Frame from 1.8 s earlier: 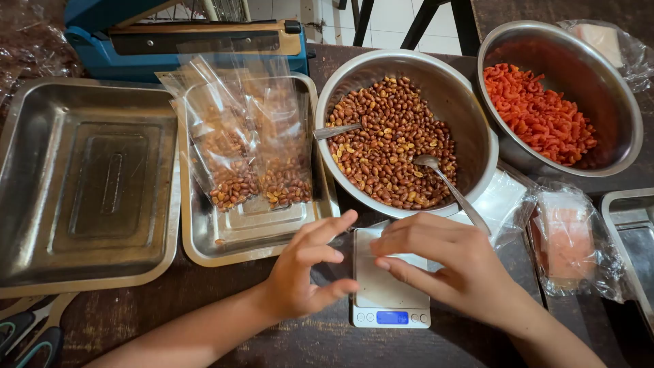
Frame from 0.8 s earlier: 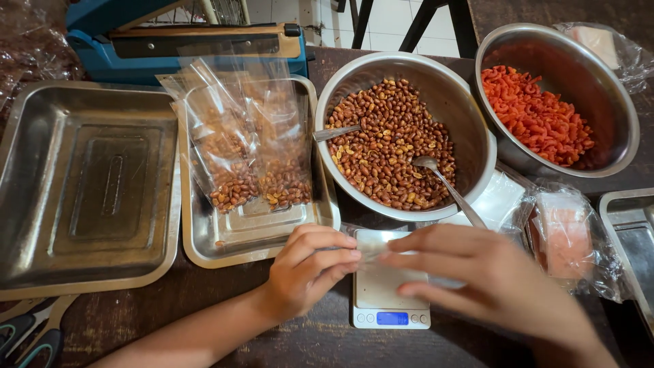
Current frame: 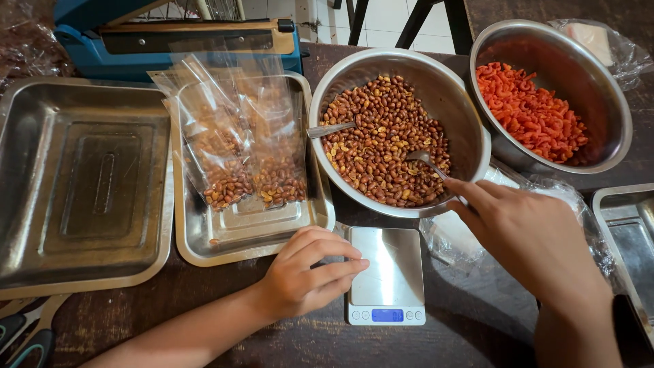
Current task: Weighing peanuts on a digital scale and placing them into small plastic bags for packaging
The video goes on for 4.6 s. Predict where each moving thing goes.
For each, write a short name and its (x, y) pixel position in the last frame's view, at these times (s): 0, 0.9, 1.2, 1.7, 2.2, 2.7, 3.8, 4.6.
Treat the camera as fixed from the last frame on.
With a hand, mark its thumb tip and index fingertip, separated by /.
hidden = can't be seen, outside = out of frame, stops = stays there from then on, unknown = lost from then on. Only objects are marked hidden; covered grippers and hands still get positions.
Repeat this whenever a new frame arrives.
long metal spoon: (446, 180) (456, 155) (452, 154) (447, 151) (443, 154) (457, 151) (487, 175) (459, 185)
left hand: (358, 270)/(364, 263) (357, 277)/(366, 272) (356, 276)/(366, 273) (361, 279)/(368, 271) (361, 280)/(366, 270) (361, 273)/(365, 262) (353, 257)/(349, 248) (350, 255)/(349, 241)
right hand: (460, 209)/(449, 181) (488, 140)/(481, 126) (486, 130)/(474, 123) (486, 125)/(473, 119) (480, 127)/(468, 122) (508, 120)/(494, 116) (576, 118)/(545, 125) (528, 134)/(503, 145)

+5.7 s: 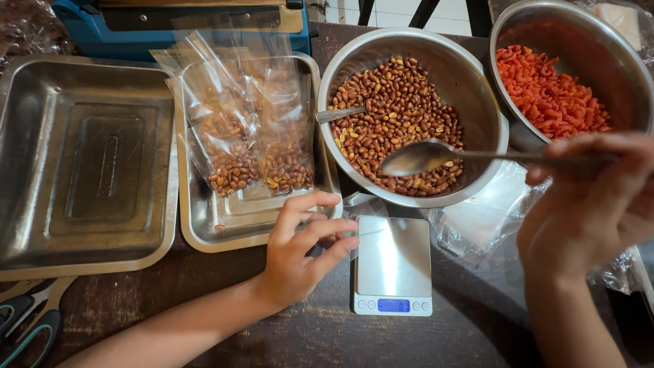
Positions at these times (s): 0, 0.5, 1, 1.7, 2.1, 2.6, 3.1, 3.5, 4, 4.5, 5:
long metal spoon: (496, 155) (458, 145) (462, 140) (445, 143) (442, 145) (460, 138) (508, 143) (503, 163) (483, 174) (430, 203) (435, 214)
right hand: (646, 158)/(602, 146) (508, 121)/(489, 127) (528, 104)/(508, 120) (492, 115)/(479, 130) (484, 116)/(469, 129) (532, 104)/(513, 118) (630, 100)/(590, 111) (616, 113)/(575, 127) (585, 123)/(544, 143) (491, 178)/(464, 181) (523, 253)/(487, 226)

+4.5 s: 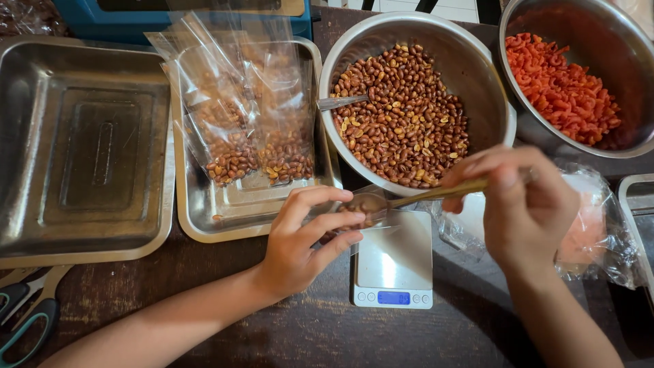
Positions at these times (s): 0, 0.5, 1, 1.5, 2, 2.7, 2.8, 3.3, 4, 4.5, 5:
long metal spoon: (434, 194) (439, 205) (502, 132) (487, 114) (464, 127) (453, 131) (453, 132) (463, 126) (480, 119) (488, 119) (499, 117)
small clear plastic bag: (352, 216) (351, 210) (359, 212) (382, 227) (380, 226) (385, 231) stops
left hand: (360, 232)/(358, 215) (356, 229)/(359, 216) (361, 243)/(367, 209) (384, 299)/(407, 268) (384, 295)/(388, 271) (383, 290)/(374, 263) (382, 289)/(375, 262) (381, 287)/(376, 257) (381, 284)/(377, 253) stops
right hand: (499, 168)/(471, 171) (532, 247)/(494, 218) (644, 124)/(612, 122) (592, 89)/(550, 103) (528, 94)/(499, 107) (517, 96)/(486, 114) (520, 94)/(489, 114) (545, 89)/(506, 108) (570, 83)/(533, 99) (582, 83)/(543, 99) (601, 81)/(560, 95)

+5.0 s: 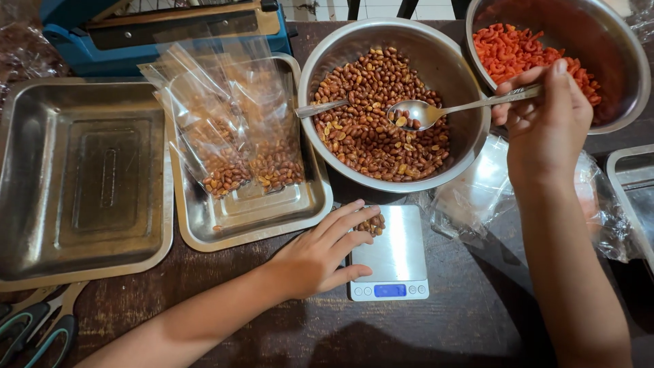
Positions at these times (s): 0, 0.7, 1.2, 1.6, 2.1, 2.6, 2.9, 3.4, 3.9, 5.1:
long metal spoon: (470, 105) (514, 200) (495, 216) (493, 216) (505, 221) (543, 196) (524, 182) (465, 159) (455, 162) (522, 177)
left hand: (371, 274)/(369, 242) (368, 262)/(370, 238) (359, 239)/(360, 233) (356, 239)/(365, 229) (356, 237)/(367, 230) (357, 247)/(366, 239) (356, 246)/(364, 243) (359, 251)/(368, 247) (358, 250)/(366, 249) (367, 252)/(373, 227)
right hand: (557, 62)/(522, 79) (609, 152)/(567, 168) (577, 163)/(531, 183) (565, 158)/(534, 181) (582, 192)/(541, 195) (633, 155)/(617, 165) (637, 158)/(594, 166) (529, 175)/(503, 168) (522, 165)/(493, 169) (639, 161)/(585, 162)

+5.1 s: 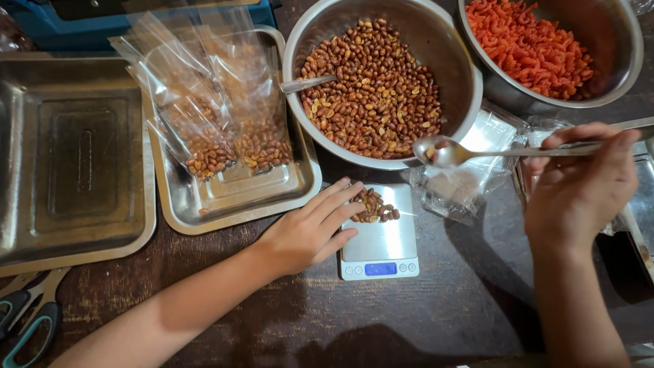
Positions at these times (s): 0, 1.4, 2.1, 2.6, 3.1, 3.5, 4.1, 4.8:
long metal spoon: (513, 152) (484, 194) (530, 169) (464, 105) (454, 105) (452, 107) (453, 106) (477, 79)
right hand: (632, 132)/(577, 136) (577, 168)/(531, 162) outside/(591, 149) (555, 85)/(515, 85) (537, 78)/(496, 89) (537, 77)/(494, 89) (525, 78)/(485, 93) (532, 77)/(502, 76)

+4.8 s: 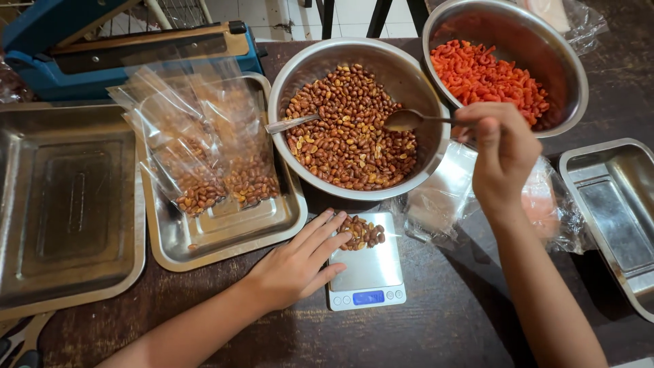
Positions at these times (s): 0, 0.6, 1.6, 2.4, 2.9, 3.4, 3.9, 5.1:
long metal spoon: (439, 120) (417, 142) (429, 131) (425, 127) (390, 156) (376, 162) (377, 168) (377, 168)
left hand: (343, 267)/(347, 235) (342, 268)/(350, 235) (342, 268)/(351, 234) (344, 269)/(352, 233) (341, 262)/(346, 235) (334, 257)/(347, 235) (334, 257)/(346, 232) (314, 267)/(333, 254)
right hand: (486, 118)/(463, 115) (443, 146)/(426, 149) (496, 123)/(462, 126) (500, 115)/(471, 120) (407, 165)/(395, 165) (380, 199)/(366, 185) (399, 259)/(373, 232) (432, 263)/(412, 226)

